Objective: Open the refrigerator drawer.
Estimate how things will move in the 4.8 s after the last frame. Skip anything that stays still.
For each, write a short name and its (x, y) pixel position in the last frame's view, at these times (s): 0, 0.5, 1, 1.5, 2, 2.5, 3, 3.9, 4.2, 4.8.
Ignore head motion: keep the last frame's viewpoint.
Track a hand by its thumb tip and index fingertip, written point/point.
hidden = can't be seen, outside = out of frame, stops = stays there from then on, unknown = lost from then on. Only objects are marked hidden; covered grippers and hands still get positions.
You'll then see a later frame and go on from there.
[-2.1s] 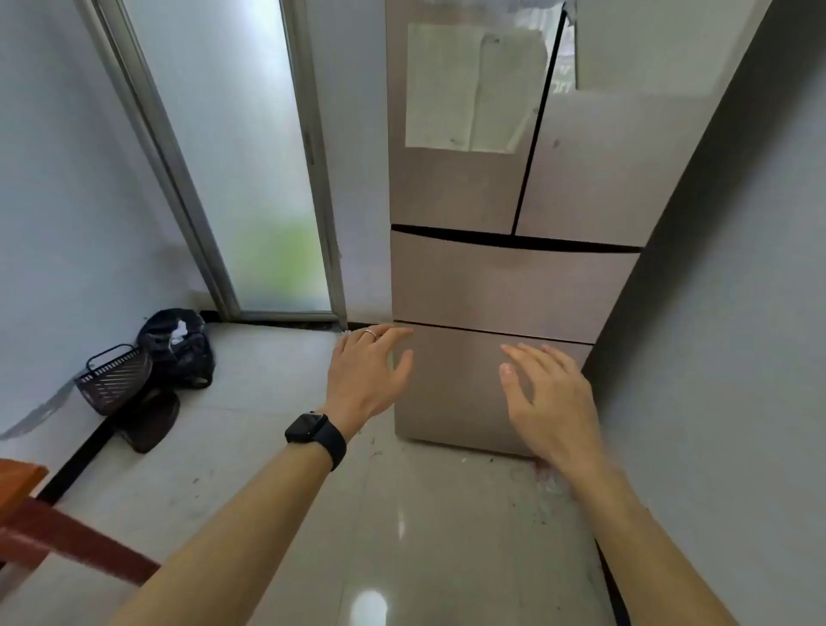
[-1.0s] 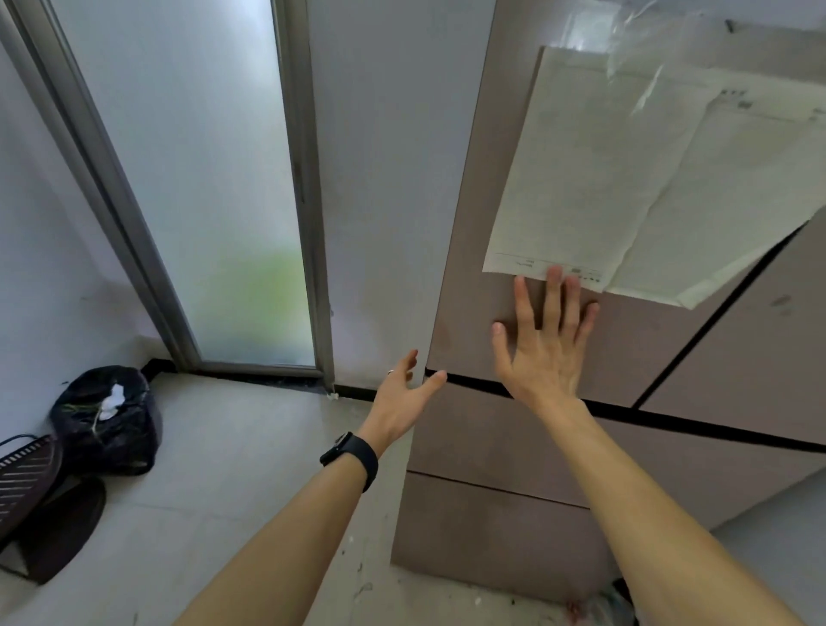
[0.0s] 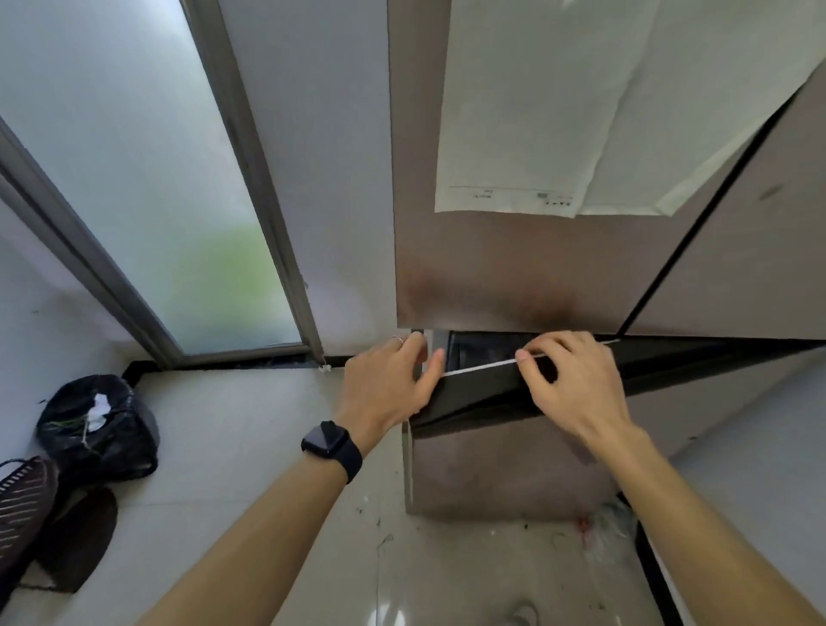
brown refrigerator door with white lining: (594, 394) (572, 486) (698, 597) outside outside outside outside stops
clear plastic refrigerator drawer: (484, 351) (484, 351) (484, 351) (484, 351) (484, 351) (484, 351) (484, 351) (592, 355) (591, 359) (602, 392)
left hand: (439, 348)/(417, 363) (609, 348)/(654, 310) (670, 344)/(735, 309) (669, 344)/(740, 311) (688, 347)/(736, 311) (693, 351)/(736, 311) (690, 321)/(762, 286) (668, 302)/(734, 282) (669, 300)/(735, 276) (676, 297)/(742, 272)
right hand: (524, 351)/(527, 349) (616, 419)/(617, 407) (799, 461)/outside outside outside outside outside (592, 346)/(570, 336) (597, 351)/(574, 337) (600, 399)/(586, 408)

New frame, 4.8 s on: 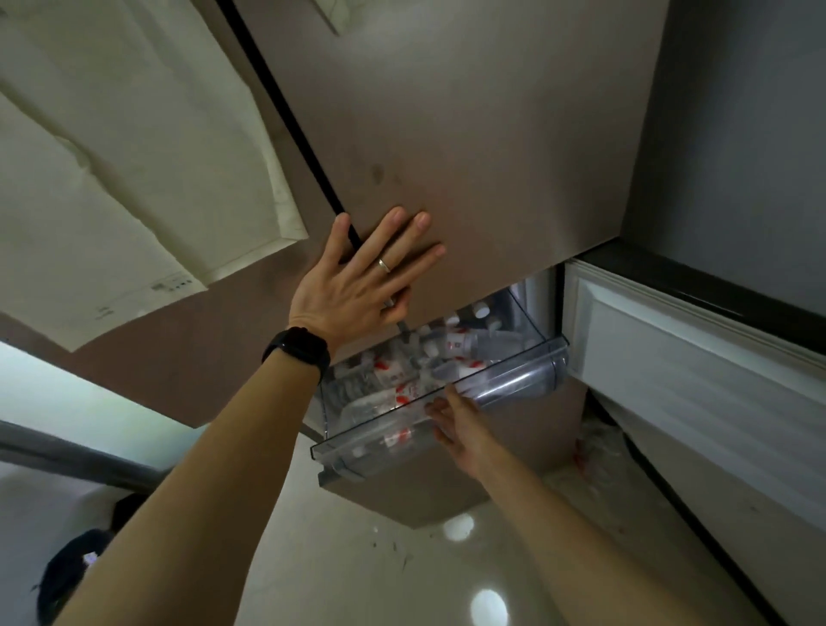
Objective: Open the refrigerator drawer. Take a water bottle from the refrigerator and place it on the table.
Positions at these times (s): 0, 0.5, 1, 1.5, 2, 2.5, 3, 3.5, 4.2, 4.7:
clear plastic refrigerator drawer: (432, 385) (452, 433) (452, 435) (449, 423) (449, 423) (449, 423) (449, 423) (449, 423) (449, 423) hidden
water bottle with red label: (365, 381) (365, 381) (365, 381) (376, 431) (394, 415) (346, 434) (372, 447) (350, 466) hidden hidden
water bottle with red label: (454, 372) (454, 372) (454, 372) (486, 437) (481, 435) (402, 441) (413, 427) (428, 434) hidden hidden
left hand: (411, 284)/(439, 241) (412, 283)/(440, 242) (405, 277)/(438, 239) (420, 429)/(412, 388) (425, 435)/(416, 392) (376, 425)/(325, 401) (395, 467)/(374, 428) (380, 467)/(341, 438) unknown
right hand: (443, 388)/(437, 401) (469, 476)/(464, 483) (474, 481)/(468, 483) (464, 450)/(474, 435) (423, 435)/(457, 439) (379, 426)/(393, 405) (380, 437)/(407, 404) (405, 466)/(418, 410) unknown

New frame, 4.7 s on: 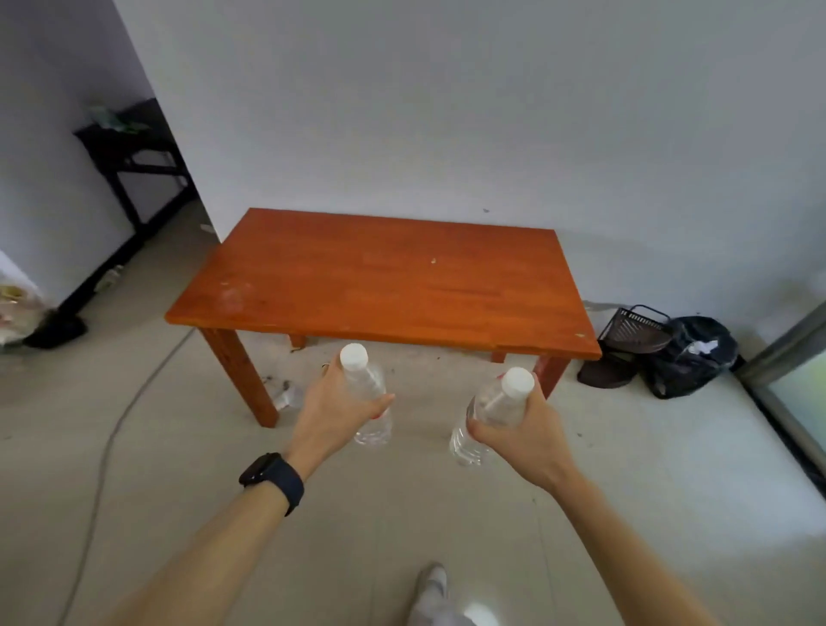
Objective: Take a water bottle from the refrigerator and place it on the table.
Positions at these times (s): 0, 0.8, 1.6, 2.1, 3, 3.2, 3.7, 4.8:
water bottle with red label: (365, 396) (299, 248) (291, 175) (293, 169) (300, 188) (300, 189) (299, 189) hidden
water bottle with red label: (490, 416) (371, 253) (318, 179) (311, 169) (319, 189) (319, 190) (317, 190) hidden
left hand: (393, 395)/(362, 367) (315, 246)/(296, 231) (301, 181)/(295, 175) (304, 179)/(298, 167) (306, 202)/(300, 194) (306, 204)/(299, 194) (312, 230)/(313, 233) (810, 490)/outside
right hand: (470, 424)/(496, 389) (360, 262)/(378, 244) (313, 189)/(325, 182) (307, 181)/(317, 173) (308, 201)/(324, 200) (309, 207)/(326, 200) (343, 219)/(351, 221) (821, 584)/outside

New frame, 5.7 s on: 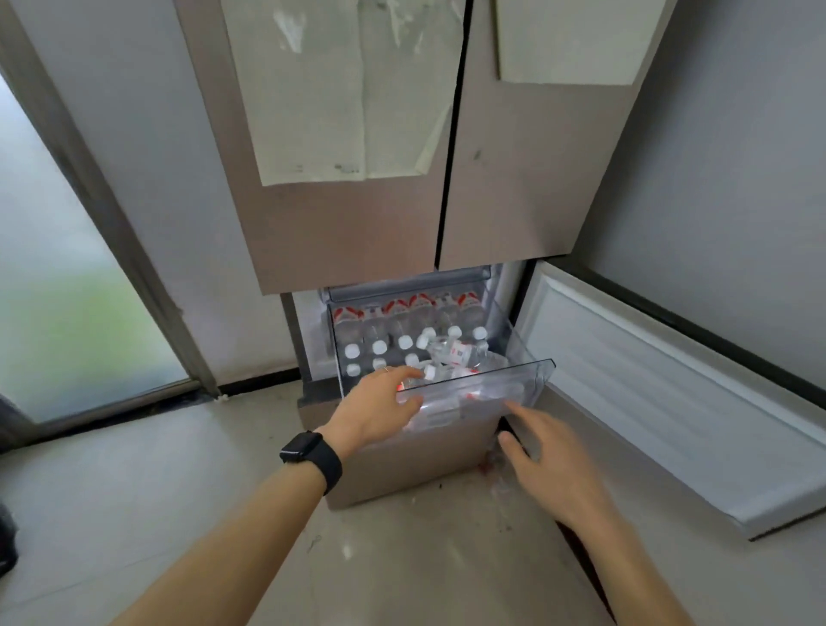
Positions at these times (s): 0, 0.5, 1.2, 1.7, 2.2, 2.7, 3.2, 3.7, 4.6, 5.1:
water bottle with red label: hidden (455, 358) (457, 362) (475, 330) (489, 323) (482, 321) (457, 284) outside hidden hidden
water bottle with red label: (461, 354) (461, 354) (450, 345) (505, 342) (510, 353) (505, 355) (496, 309) outside hidden hidden
left hand: (421, 395)/(423, 373) (435, 358)/(424, 354) (438, 356)/(434, 366) (480, 325)/(477, 319) (492, 316)/(484, 315) (487, 335)/(478, 330) (455, 294)/(436, 279) outside unknown
right hand: (503, 435)/(503, 401) (465, 349)/(459, 334) (426, 346)/(422, 335) (497, 317)/(506, 313) (502, 341)/(507, 336) (500, 353)/(507, 336) (486, 313)/(493, 283) outside unknown

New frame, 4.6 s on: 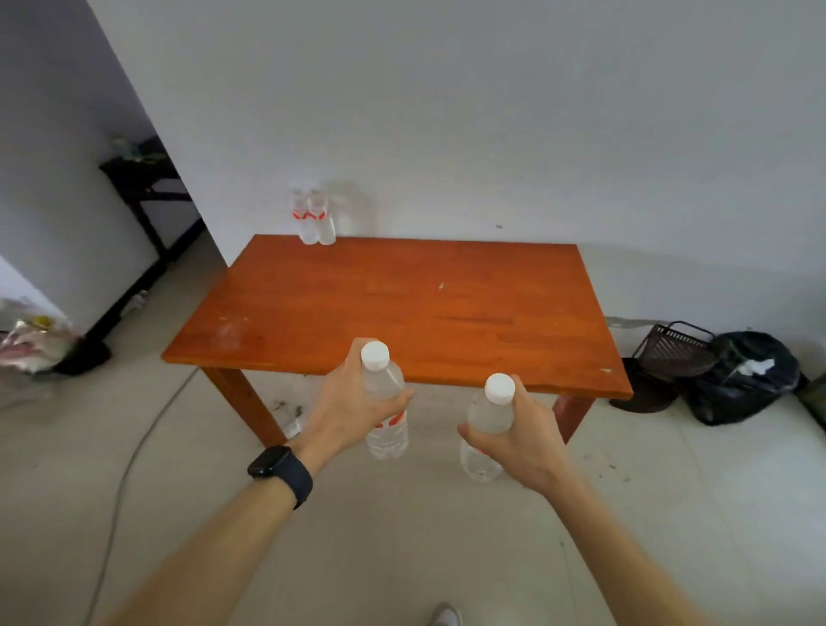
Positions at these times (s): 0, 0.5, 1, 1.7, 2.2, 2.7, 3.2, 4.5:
water bottle with red label: (383, 400) (350, 302) (335, 252) (337, 192) (332, 194) (330, 196) (330, 192) hidden
water bottle with red label: (488, 427) (420, 319) (376, 259) (363, 209) (356, 206) (356, 213) (353, 211) hidden
left hand: (413, 390)/(383, 352) (370, 290)/(348, 270) (348, 237)/(340, 235) (342, 187)/(339, 183) (337, 188)/(331, 186) (335, 188)/(330, 185) (333, 187)/(330, 178) (687, 469)/(736, 475)
right hand: (461, 427)/(491, 401) (398, 320)/(418, 301) (360, 251)/(379, 256) (350, 206)/(368, 204) (345, 212)/(365, 202) (343, 221)/(360, 216) (350, 223)/(364, 213) (712, 582)/(767, 585)

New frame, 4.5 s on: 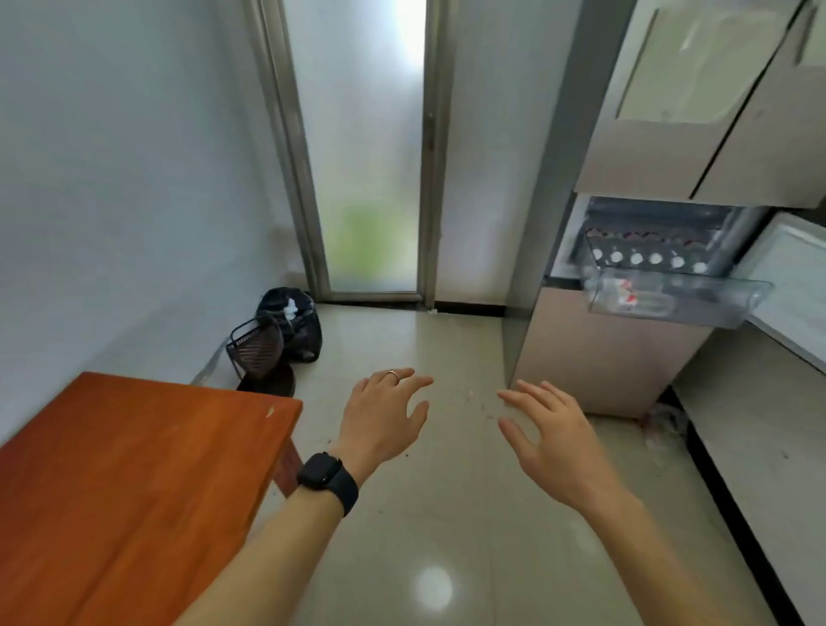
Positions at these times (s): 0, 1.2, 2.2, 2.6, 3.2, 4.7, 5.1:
water bottle with red label: (632, 287) (632, 287) (629, 286) (634, 285) (690, 264) (697, 219) (634, 260)
water bottle with red label: (638, 303) (638, 303) (640, 297) (637, 307) (649, 268) (659, 208) (618, 272)
left hand: (427, 396)/(431, 370) (642, 255)/(645, 247) (625, 288)/(615, 289) (624, 298)/(607, 300) (648, 261)/(641, 250) (671, 214)/(656, 196) (620, 275)/(596, 256)
right hand: (502, 419)/(499, 391) (706, 259)/(704, 250) (639, 285)/(632, 278) (639, 286)/(634, 279) (682, 262)/(684, 256) (691, 221)/(701, 210) (637, 265)/(630, 244)

